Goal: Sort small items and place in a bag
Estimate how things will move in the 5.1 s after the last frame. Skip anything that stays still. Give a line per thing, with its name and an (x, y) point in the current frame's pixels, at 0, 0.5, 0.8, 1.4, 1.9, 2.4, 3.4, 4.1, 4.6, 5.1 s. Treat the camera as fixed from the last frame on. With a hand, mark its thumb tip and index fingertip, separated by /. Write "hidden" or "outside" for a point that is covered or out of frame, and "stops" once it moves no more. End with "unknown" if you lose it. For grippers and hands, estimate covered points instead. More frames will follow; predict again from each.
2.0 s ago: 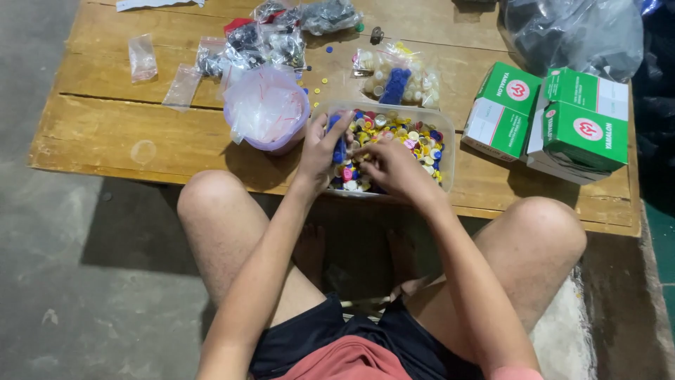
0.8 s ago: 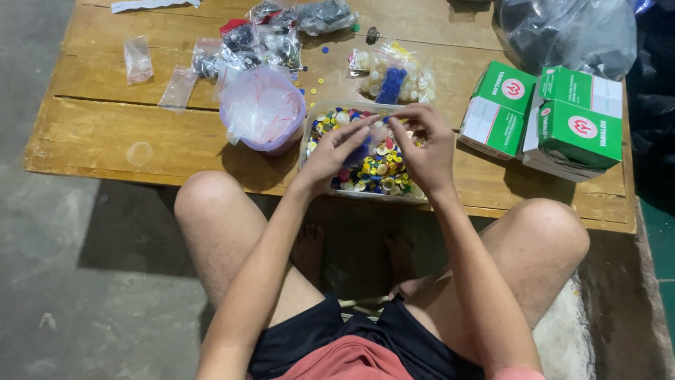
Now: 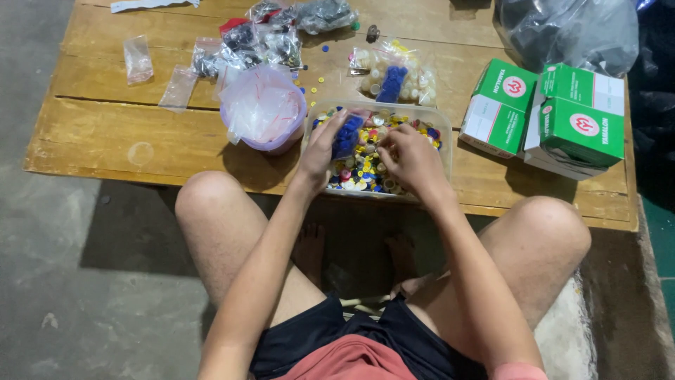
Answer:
small zip bag full of blue buttons: (347, 135) (363, 142) (347, 135) (348, 136) (348, 131) (351, 131) (346, 129) (364, 139) (363, 141) (377, 129)
left hand: (345, 110)/(360, 110) (362, 119)/(378, 123) (355, 115)/(359, 110) (357, 116)/(359, 114) (372, 136)/(358, 111) (369, 142)/(356, 116) (370, 133)/(360, 118) (381, 134)/(385, 126) (381, 149)/(372, 114) (390, 142)/(376, 115)
right hand: (380, 152)/(380, 149) (395, 119)/(387, 114) (400, 153)/(398, 148) (388, 152)/(386, 145) (378, 144)/(375, 134) (378, 147)/(377, 137) (377, 143)/(381, 132) (390, 121)/(395, 116) (373, 144)/(376, 138) (391, 124)/(392, 108)

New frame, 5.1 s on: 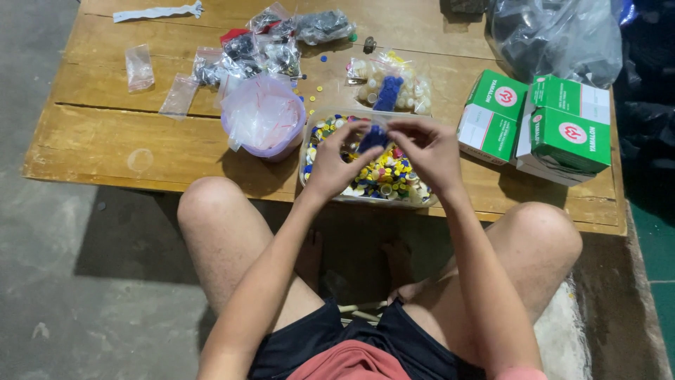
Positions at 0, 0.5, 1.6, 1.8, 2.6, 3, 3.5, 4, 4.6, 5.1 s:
small zip bag full of blue buttons: (374, 138) (376, 93) (377, 102) stops
small clear zip bag: hidden hidden (365, 140) (366, 145) (354, 164) (371, 163) (369, 169) (374, 161) (370, 168) (338, 148)
left hand: (387, 151)/(373, 124) (314, 128)/(299, 119) (359, 140)/(348, 120) (356, 136)/(345, 119) (356, 150)/(356, 150) (373, 149)/(373, 157) (377, 154)/(373, 158) (376, 154)/(373, 146) (377, 165)/(382, 157) (327, 124)/(346, 130)
right hand: (388, 133)/(388, 118) (389, 82)/(391, 73) (369, 162)/(376, 139) (387, 148)/(383, 140) (325, 120)/(338, 114) (379, 168)/(387, 158) (381, 164)/(383, 158) (385, 166)/(388, 158) (377, 176)/(369, 162) (394, 191)/(389, 176)

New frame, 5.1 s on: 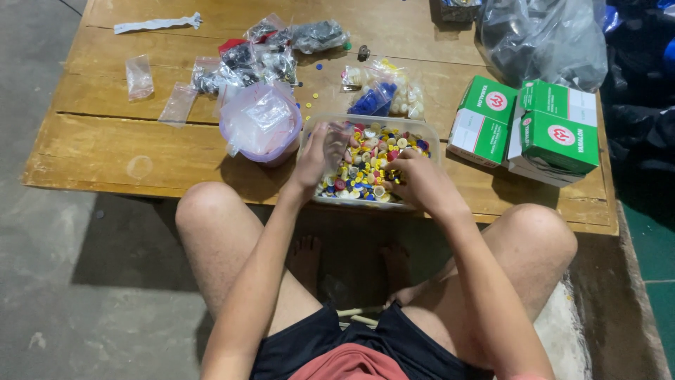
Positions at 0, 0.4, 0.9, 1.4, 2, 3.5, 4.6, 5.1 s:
small clear zip bag: (335, 147) (336, 144) (339, 147) (334, 144) (333, 143) (355, 146) (349, 149) (357, 149)
left hand: (324, 124)/(343, 130) (336, 126)/(335, 122) (356, 136)/(349, 119) (328, 119)/(344, 123) (334, 122)/(341, 124) (372, 158)/(365, 124) (361, 140)/(360, 133) (373, 149)/(373, 136)
right hand: (390, 188)/(385, 173) (392, 153)/(384, 138) (381, 156)/(374, 151) (371, 163)/(372, 154) (369, 170)/(367, 159) (382, 144)/(382, 136) (375, 166)/(373, 160) (384, 145)/(383, 137)

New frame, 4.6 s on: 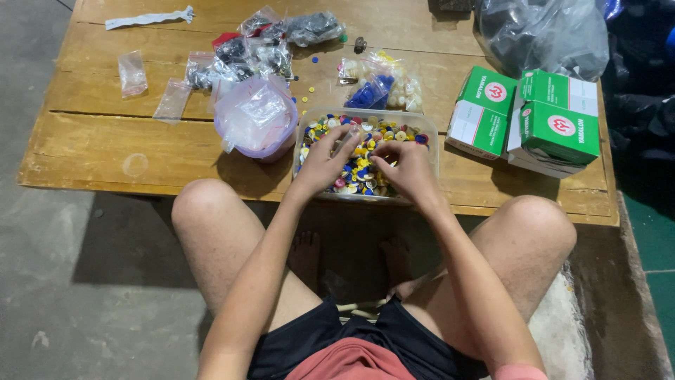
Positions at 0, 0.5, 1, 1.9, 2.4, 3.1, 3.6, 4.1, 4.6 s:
blue button: hidden hidden hidden hidden hidden hidden hidden (371, 152) (380, 139)
left hand: (358, 135)/(357, 128) (370, 144)/(370, 130) (350, 127)/(365, 123) (373, 148)/(372, 132) (347, 123)/(361, 120) (366, 142)/(365, 128) (363, 152)/(363, 128) (369, 158)/(364, 130) (367, 137)/(374, 135)
right hand: (373, 161)/(371, 154) (382, 140)/(380, 131) (384, 138)/(379, 129) (387, 138)/(385, 127) (396, 172)/(387, 166) (380, 161)/(377, 152) (366, 162)/(366, 149) (370, 147)/(364, 146) (385, 135)/(378, 130)

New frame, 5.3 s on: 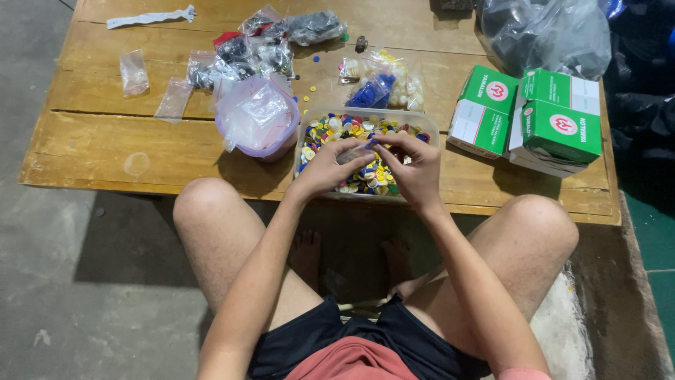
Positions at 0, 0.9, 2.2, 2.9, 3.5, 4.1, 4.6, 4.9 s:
small clear zip bag: (356, 152) (337, 136) (336, 140) (352, 141) (356, 149) stops
left hand: (375, 159)/(380, 147) (325, 113)/(351, 122) (355, 129)/(350, 122) (372, 147)/(361, 120) (376, 164)/(370, 126) (377, 168)/(372, 133) stops
right hand: (373, 145)/(373, 135) (376, 155)/(376, 143) (358, 176)/(354, 172) (374, 145)/(371, 136) (381, 144)/(379, 132) (377, 150)/(369, 139) (381, 150)/(371, 130) (383, 150)/(372, 134)

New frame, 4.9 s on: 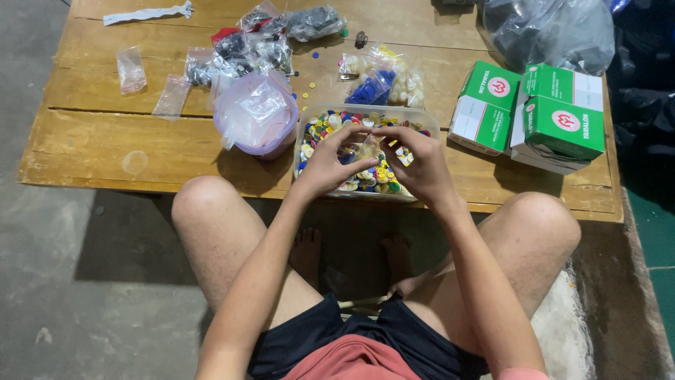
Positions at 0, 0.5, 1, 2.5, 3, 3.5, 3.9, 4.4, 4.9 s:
small clear zip bag: (360, 148) (359, 153) (372, 142) (369, 141) (341, 131) (333, 138) (333, 131) stops
left hand: (380, 163)/(374, 127) (381, 171)/(375, 129) (364, 154)/(361, 120) (369, 154)/(368, 122) (347, 132)/(347, 121) (345, 121)/(349, 128) (311, 106)/(346, 113) (303, 104)/(338, 119) (321, 108)/(350, 112)
right hand: (384, 148)/(372, 131) (372, 155)/(367, 150) (411, 148)/(396, 149) (380, 147)/(383, 141) (411, 141)/(412, 134) (355, 181)/(353, 158) (375, 152)/(372, 143) (339, 174)/(333, 169) (362, 156)/(358, 149)

